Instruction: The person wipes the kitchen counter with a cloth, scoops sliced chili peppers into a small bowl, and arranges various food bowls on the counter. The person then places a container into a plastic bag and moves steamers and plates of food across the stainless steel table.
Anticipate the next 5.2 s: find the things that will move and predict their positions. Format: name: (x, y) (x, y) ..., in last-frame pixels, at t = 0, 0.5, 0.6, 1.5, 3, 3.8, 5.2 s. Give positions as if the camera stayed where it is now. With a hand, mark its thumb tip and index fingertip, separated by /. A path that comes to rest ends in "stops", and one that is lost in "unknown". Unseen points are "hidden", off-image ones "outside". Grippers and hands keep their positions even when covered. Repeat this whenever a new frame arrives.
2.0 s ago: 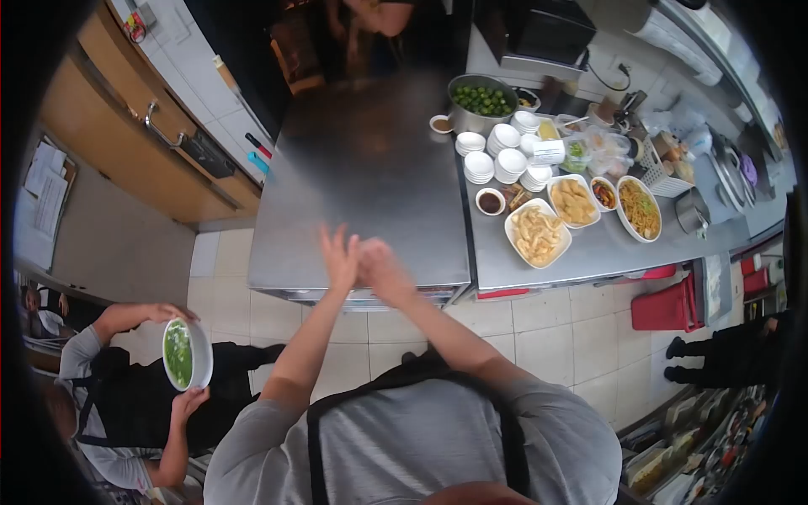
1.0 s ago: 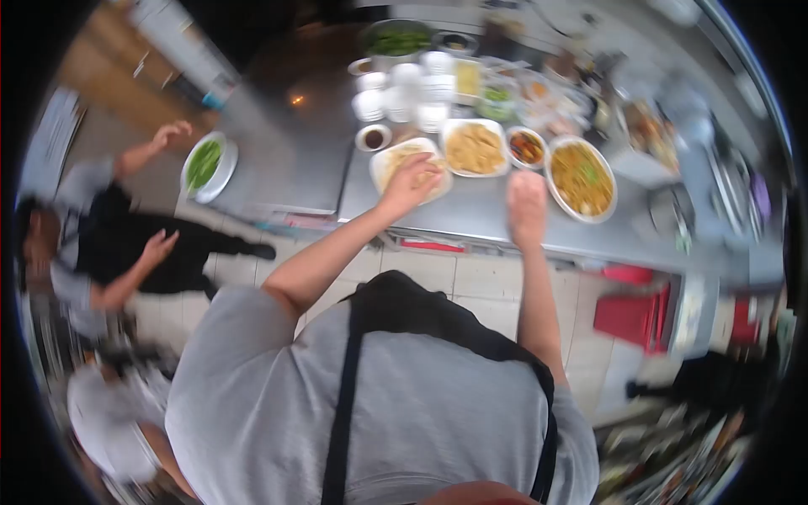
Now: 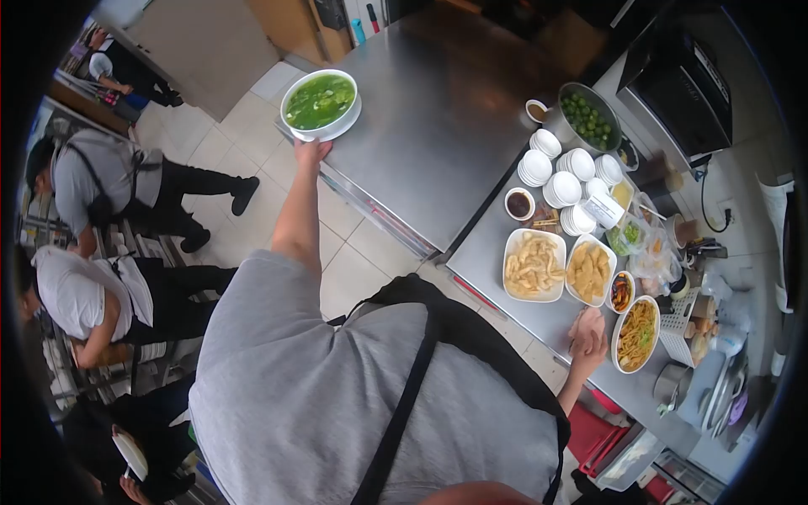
white bowl of green soup with plate: (321, 104) (331, 105) (335, 105) (428, 157) (437, 161) stops
squeeze bottle of brown sauce: hidden hidden (684, 199) (696, 206) (540, 183) (552, 202) (680, 217)
left hand: (318, 137)/(307, 127) (325, 123)/(324, 120) (331, 127)/(328, 124) (415, 197)/(404, 178) (356, 156)/(352, 148) (437, 111)/(430, 113) (515, 191)/(507, 181)
right hand: (586, 334)/(596, 327) (639, 335)/(645, 330) (654, 331)/(660, 327) (692, 193)/(700, 196) (540, 205)/(542, 163) (534, 191)/(554, 152) (756, 292)/(757, 292)

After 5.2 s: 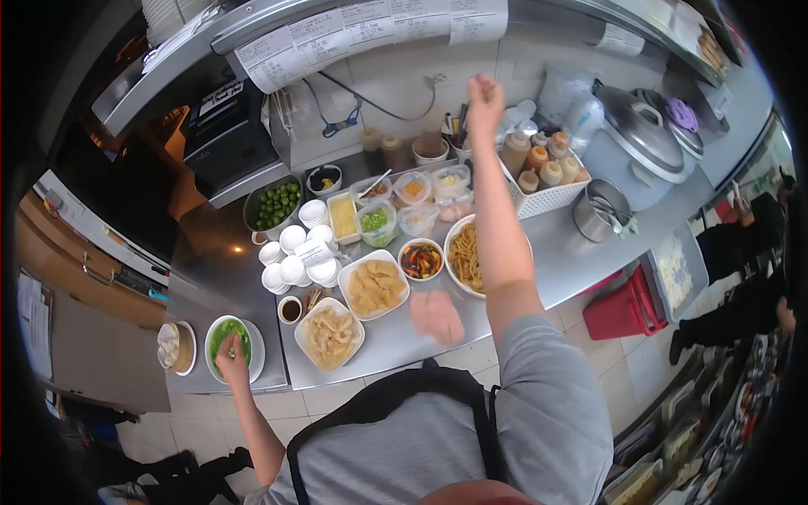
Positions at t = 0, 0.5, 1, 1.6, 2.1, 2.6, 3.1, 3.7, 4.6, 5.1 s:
white bowl of green soup with plate: (232, 347) (232, 347) (232, 347) (232, 347) (232, 347) (232, 347) (232, 347) (231, 321) (228, 320) (232, 297)
wooden clothespin: hidden hidden hidden hidden hidden hidden hidden (249, 277) (216, 248) (198, 232)
left hand: (235, 335)/(234, 333) (269, 330)/(266, 324) (361, 405)/(358, 401) (335, 456)/(326, 462) (355, 446)/(351, 446) (329, 451)/(322, 447) (318, 428)/(313, 424) (230, 355)/(230, 353) (229, 349)/(228, 347) (235, 330)/(234, 327)
right hand: (471, 81)/(479, 77) (463, 311)/(464, 321) (461, 382)/(466, 384) (505, 357)/(510, 359) (487, 357)/(487, 356) (510, 316)/(501, 314) (489, 341)/(486, 345) (245, 263)/(250, 262) (226, 272)/(225, 273) (205, 240)/(204, 235)

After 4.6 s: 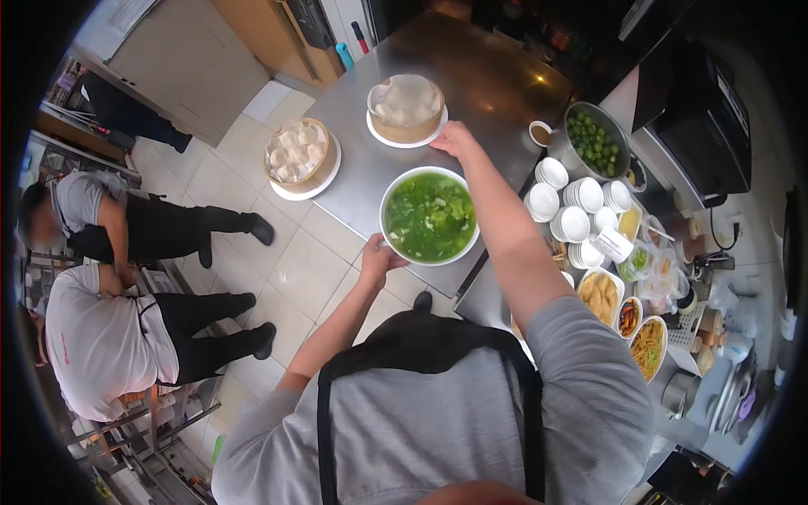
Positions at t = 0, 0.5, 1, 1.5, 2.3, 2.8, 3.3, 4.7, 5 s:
white bowl of green soup with plate: (429, 217) (450, 190) (450, 140) (470, 97) (470, 87) stops
squeeze bottle of brown sauce: (684, 233) (684, 233) (684, 233) (684, 233) (684, 233) (688, 237) (691, 240) (496, 255) (465, 273)
paper-lined dumpling steamer with plate: (407, 109) (407, 109) (407, 109) (407, 109) (356, 125) (359, 120) (389, 191) (404, 250) (404, 250)
wooden clothespin: (497, 136) (493, 97) stops
left hand: (397, 242)/(393, 232) (417, 220)/(414, 211) (427, 170)/(426, 162) (453, 125)/(454, 116) (384, 144)/(389, 146) (362, 140)/(360, 141) (377, 218)/(370, 214) (333, 272)/(337, 263) (350, 260)/(353, 252)
right hand: (436, 129)/(431, 126) (499, 120)/(496, 106) (601, 365)/(610, 353) (591, 444)/(600, 438) (599, 430)/(606, 425) (627, 406)/(633, 399) (679, 234)/(705, 233) (463, 263)/(454, 234) (456, 294)/(454, 254)

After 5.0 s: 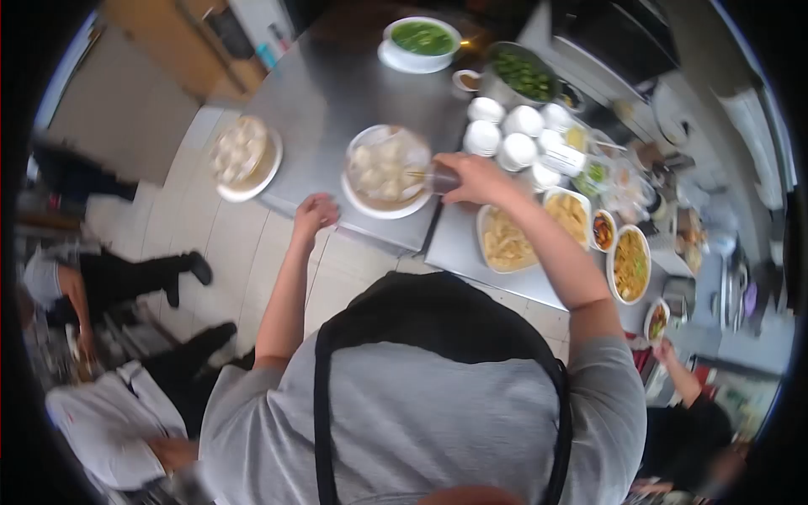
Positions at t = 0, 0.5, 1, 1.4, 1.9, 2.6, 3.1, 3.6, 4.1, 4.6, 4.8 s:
squeeze bottle of brown sauce: (452, 178) (659, 173) (648, 137) (641, 133) (642, 135) (644, 138) (644, 138) (644, 138) (644, 138) hidden hidden
bamboo bun steamer with plate: hidden hidden (408, 282) (408, 282) (408, 282) (408, 282) (347, 173) (321, 162) (302, 163) stops
left hand: (326, 200)/(328, 193) (353, 192)/(353, 188) (367, 205)/(356, 199) (365, 206)/(354, 200) (367, 206)/(363, 201) (310, 188)/(312, 188) (302, 177)/(309, 174) (310, 169)/(318, 168) (282, 190)/(258, 191) (281, 171)/(244, 143) (287, 168)/(256, 137)
right hand: (450, 195)/(440, 156) (663, 171)/(681, 163) (643, 124)/(660, 132) (642, 123)/(659, 133) (630, 156)/(635, 145) (574, 175)/(571, 167) (613, 191)/(609, 185) (621, 165)/(620, 159) (465, 107)/(456, 105) (305, 100)/(317, 109) (304, 99)/(309, 117)

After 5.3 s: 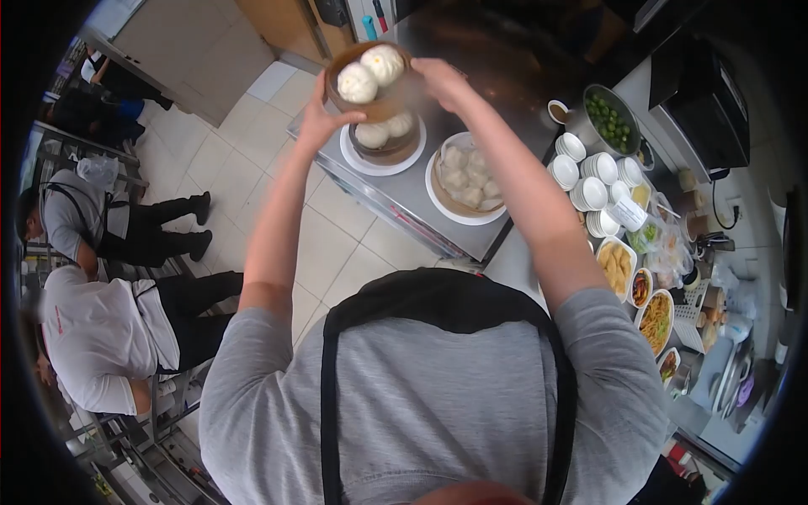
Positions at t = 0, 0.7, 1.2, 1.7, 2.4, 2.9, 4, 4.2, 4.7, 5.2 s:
paper-lined dumpling steamer with plate: (468, 177) (468, 177) (468, 151) (482, 105) stops
bamboo steamer with two white buns: (370, 78) (376, 115) (386, 96) (403, 56) stops
bamboo bun steamer with plate: (384, 138) (384, 138) (397, 126) (407, 86) stops
square white dish of fried strips: (569, 269) (569, 269) (569, 269) (569, 269) (569, 269) (569, 269) (538, 286) (541, 282) (556, 263) (556, 263)
wooden clothespin: hidden hidden hidden hidden hidden hidden hidden hidden (567, 181) (500, 69)
left hand: (365, 114)/(330, 65) (344, 154)/(332, 146) (368, 140)/(358, 125) (378, 96)/(379, 90) (541, 225)/(555, 199) (541, 211)/(553, 192) (522, 262)/(527, 257) (526, 257)/(530, 250) (507, 225)/(506, 215) (380, 217)/(382, 214)
right hand: (413, 56)/(400, 66) (504, 174)/(491, 174) (487, 193)/(488, 182) (506, 151)/(503, 146) (585, 222)/(582, 218) (606, 229)/(602, 222) (600, 253)/(600, 247) (601, 248)/(604, 245) (573, 175)/(574, 168) (507, 59)/(507, 55)

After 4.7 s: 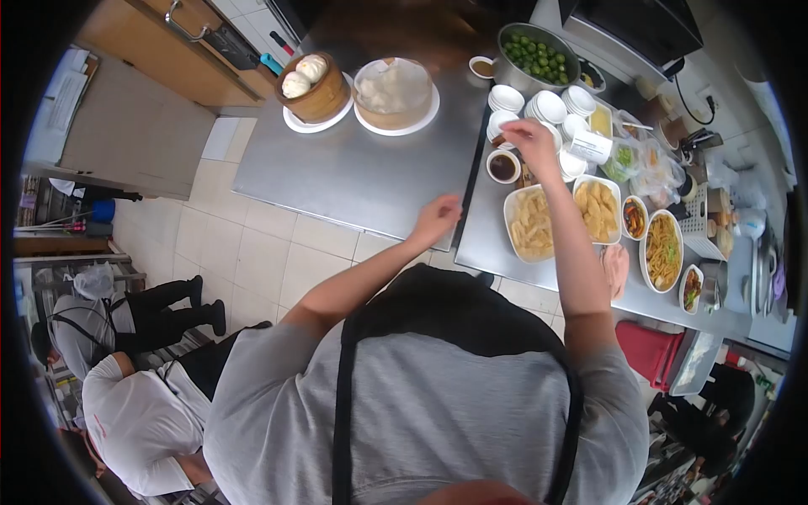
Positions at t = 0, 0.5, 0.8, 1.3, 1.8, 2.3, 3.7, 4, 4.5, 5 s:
wooden clothespin: (499, 140) (389, 54) (363, 60) (363, 64) (365, 66) hidden hidden hidden hidden hidden
left hand: (460, 206)/(458, 196) (334, 243)/(336, 239) (313, 251)/(315, 248) (304, 253)/(306, 250) (317, 241)/(319, 237) (346, 78)/(346, 84) (568, 163)/(562, 159) (686, 105)/(693, 96) unknown
right hand: (507, 129)/(506, 122) (398, 39)/(397, 35) (364, 44)/(361, 41) (366, 57)/(363, 55) (399, 40)/(394, 32) (571, 102)/(569, 94) (669, 278)/(672, 270) (758, 226)/(772, 219) unknown

